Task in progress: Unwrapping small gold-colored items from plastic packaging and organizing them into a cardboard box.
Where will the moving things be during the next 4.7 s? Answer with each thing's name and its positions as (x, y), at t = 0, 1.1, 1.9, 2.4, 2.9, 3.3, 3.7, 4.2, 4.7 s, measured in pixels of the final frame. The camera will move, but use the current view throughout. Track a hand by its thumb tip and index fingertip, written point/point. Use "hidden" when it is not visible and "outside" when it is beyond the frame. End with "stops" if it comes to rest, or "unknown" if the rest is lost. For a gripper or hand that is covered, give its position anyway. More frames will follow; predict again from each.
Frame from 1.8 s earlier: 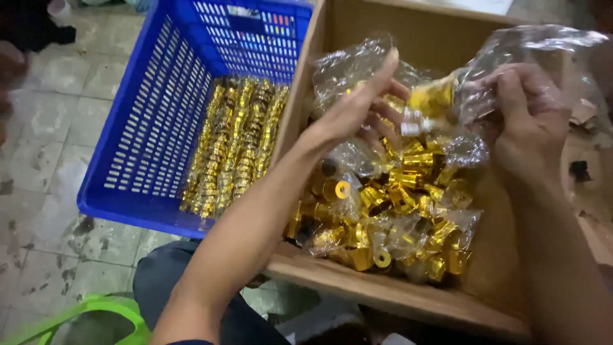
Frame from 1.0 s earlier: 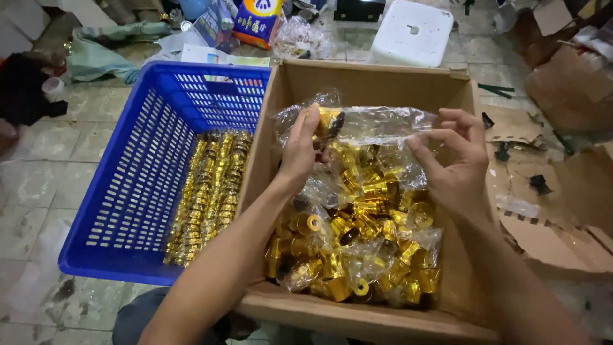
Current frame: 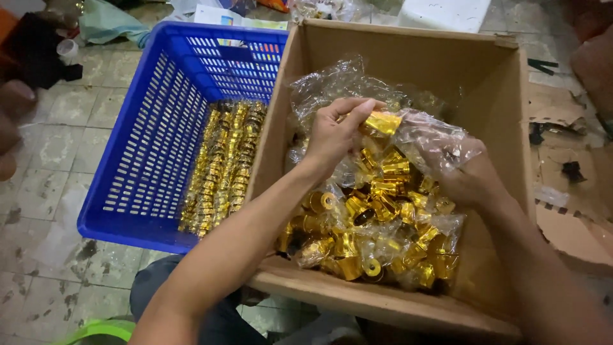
gold cup-shaped cap: (382, 125) (409, 138) (428, 120) (424, 110) (417, 137) (393, 141) (426, 125) (398, 108) (392, 115)
clear plastic bag: (431, 137) (456, 144) (474, 138) (473, 123) (465, 140) (443, 153) (476, 131) (438, 136) (431, 135)
left hand: (374, 102)/(383, 103) (392, 112)/(381, 127) (380, 103)/(395, 129) (394, 128)/(386, 142) (386, 105)/(383, 132) (380, 107)/(372, 128) (408, 137)/(404, 145) (382, 107)/(377, 130) (372, 110)/(370, 129)
right hand: (419, 142)/(409, 144) (433, 126)/(462, 130) (446, 119)/(496, 99) (448, 120)/(488, 80) (451, 126)/(493, 85) (422, 138)/(468, 104) (454, 117)/(457, 113) (423, 149)/(418, 134) (416, 161)/(416, 123)

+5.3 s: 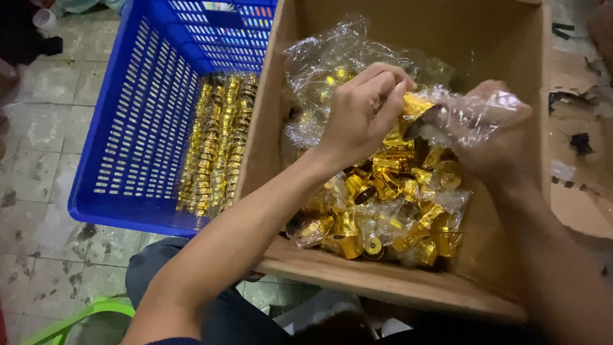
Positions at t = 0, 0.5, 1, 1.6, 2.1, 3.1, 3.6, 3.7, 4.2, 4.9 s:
gold cup-shaped cap: (418, 111) (491, 98) (422, 169) hidden hidden hidden hidden hidden hidden hidden
clear plastic bag: (469, 115) (337, 104) hidden hidden hidden hidden hidden hidden hidden hidden
gold cup-shaped cap: hidden hidden hidden (413, 139) (395, 70) (349, 42) (350, 43) (358, 48) (394, 109) (464, 107)
clear plastic bag: hidden hidden hidden (414, 131) (414, 106) (423, 58) (429, 68) (430, 72) (438, 124) (511, 110)
left hand: (404, 85)/(397, 110) (311, 33)/(310, 54) (375, 90)/(370, 64) (409, 105)/(378, 115) (386, 66)/(393, 62) (323, 26)/(334, 43) (325, 26)/(333, 46) (337, 31)/(346, 47) (398, 86)/(398, 98) (423, 112)/(421, 123)
right hand: (432, 114)/(446, 118) (515, 96)/(521, 89) (425, 190)/(419, 192) (433, 152)/(428, 120) (434, 129)/(437, 134) (481, 120)/(504, 103) (467, 125)/(474, 125) (470, 137)/(470, 98) (434, 148)/(425, 131) (497, 101)/(488, 116)

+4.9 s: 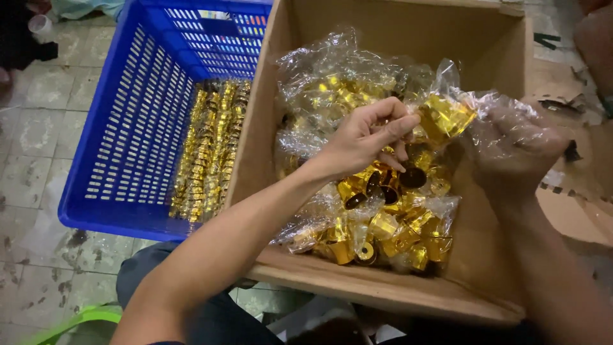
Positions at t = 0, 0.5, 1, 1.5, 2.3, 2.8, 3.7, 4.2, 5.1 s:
gold cup-shaped cap: (446, 117) (451, 132) (502, 92) (355, 194) hidden hidden hidden hidden hidden
clear plastic bag: (493, 120) (489, 123) (375, 43) (445, 93) hidden hidden hidden hidden hidden
gold cup-shaped cap: hidden hidden hidden hidden (403, 147) (366, 106) (345, 77) (346, 72) (394, 102)
gold cup-shaped cap: hidden hidden hidden hidden hidden (385, 139) (385, 109) (379, 109) (420, 129)
clear plastic bag: hidden hidden hidden hidden (412, 143) (384, 149) (395, 116) (399, 112) (434, 133)
left hand: (409, 121)/(408, 132) (411, 135)/(409, 134) (311, 56)/(311, 77) (390, 110)/(361, 121) (430, 173)/(423, 132) (382, 92)/(359, 100) (342, 55)/(339, 76) (340, 57)/(340, 73) (371, 83)/(376, 91)
right hand: (481, 111)/(473, 125) (468, 114)/(495, 101) (507, 96)/(516, 96) (431, 216)/(408, 198) (409, 179)/(405, 139) (394, 200)/(394, 188) (434, 143)/(437, 138) (456, 129)/(468, 136) (417, 163)/(438, 124)

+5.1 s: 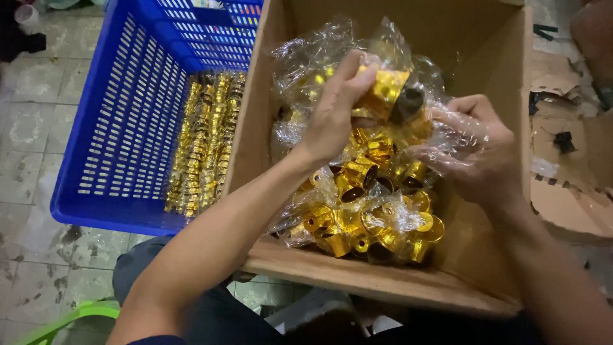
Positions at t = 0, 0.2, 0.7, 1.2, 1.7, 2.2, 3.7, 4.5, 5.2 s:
gold cup-shaped cap: (391, 93) (339, 61) (360, 68) (391, 114) (415, 115) (398, 147) hidden hidden hidden
clear plastic bag: (431, 125) (380, 93) (410, 102) (433, 123) (464, 127) (354, 86) hidden hidden hidden
gold cup-shaped cap: hidden hidden hidden hidden hidden hidden hidden (476, 84) (408, 89)
gold cup-shaped cap: hidden hidden hidden hidden hidden hidden hidden (431, 86) (405, 133)
clear plastic bag: hidden hidden hidden hidden hidden hidden (407, 137) (420, 79) (410, 116)
left hand: (368, 73)/(373, 82) (315, 37)/(330, 49) (340, 51)/(354, 62) (381, 84)/(384, 95) (379, 75)/(387, 78) (327, 44)/(325, 48) (385, 127)/(386, 102) (367, 77)/(378, 74) (417, 113)/(408, 65)
right hand: (414, 155)/(435, 116) (431, 154)/(437, 119) (439, 136)/(423, 116) (421, 159)/(426, 172) (449, 108)/(460, 112) (431, 132)/(431, 123) (409, 174)/(411, 167) (501, 95)/(479, 103) (418, 156)/(436, 91)

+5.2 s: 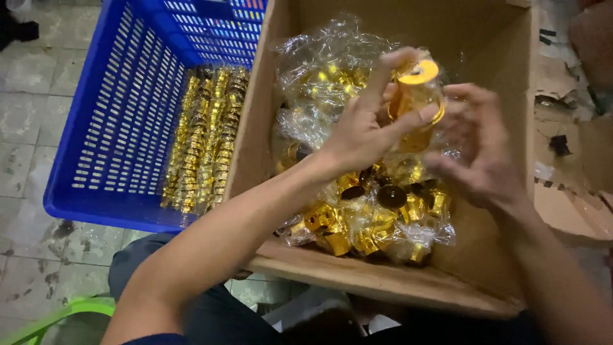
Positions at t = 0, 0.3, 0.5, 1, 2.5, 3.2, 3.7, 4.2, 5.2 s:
gold cup-shaped cap: (419, 88) (390, 78) (392, 78) (357, 70) (333, 62) (398, 135) (460, 107) (499, 89) hidden
gold cup-shaped cap: (414, 132) (393, 119) (399, 122) (386, 109) (432, 153) hidden hidden hidden hidden
clear plastic bag: (420, 115) (395, 115) (405, 117) (406, 117) (378, 91) (444, 138) (493, 107) (442, 67) hidden
left hand: (427, 112)/(419, 64) (387, 63)/(393, 45) (376, 54)/(392, 45) (332, 28)/(327, 71) (299, 17)/(317, 23) (385, 76)/(386, 107) (431, 109)/(421, 94) (383, 77)/(383, 93) (413, 135)/(386, 138)
right hand: (426, 156)/(445, 91) (408, 159)/(417, 114) (414, 161)/(423, 118) (460, 155)/(466, 141) (432, 165)/(443, 158) (417, 143)/(447, 131) (473, 114)/(478, 108) (511, 90)/(510, 91) (390, 197)/(386, 206)

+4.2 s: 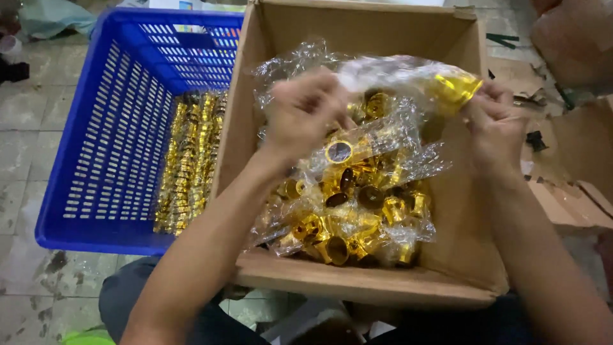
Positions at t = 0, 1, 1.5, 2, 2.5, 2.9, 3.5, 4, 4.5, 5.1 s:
clear bag with gold caps: hidden hidden (354, 135) (346, 123) (351, 125) (349, 111) (354, 108) (349, 110) (351, 112) (353, 103)
left hand: (342, 89)/(344, 104) (374, 138)/(355, 144) (353, 142)/(347, 117) (339, 97)/(322, 93) (332, 122)/(324, 108) (336, 92)/(318, 85) (338, 88)/(323, 84) (333, 93)/(320, 88) (343, 101)/(328, 88) (353, 104)/(327, 82)
right hand: (465, 92)/(465, 93) (368, 199)/(367, 208) (387, 171)/(377, 147) (394, 143)/(387, 122) (413, 125)/(420, 135) (419, 119)/(424, 131) (429, 105)/(425, 126) (417, 123)/(418, 114) (431, 107)/(426, 118) (435, 111)/(437, 120)

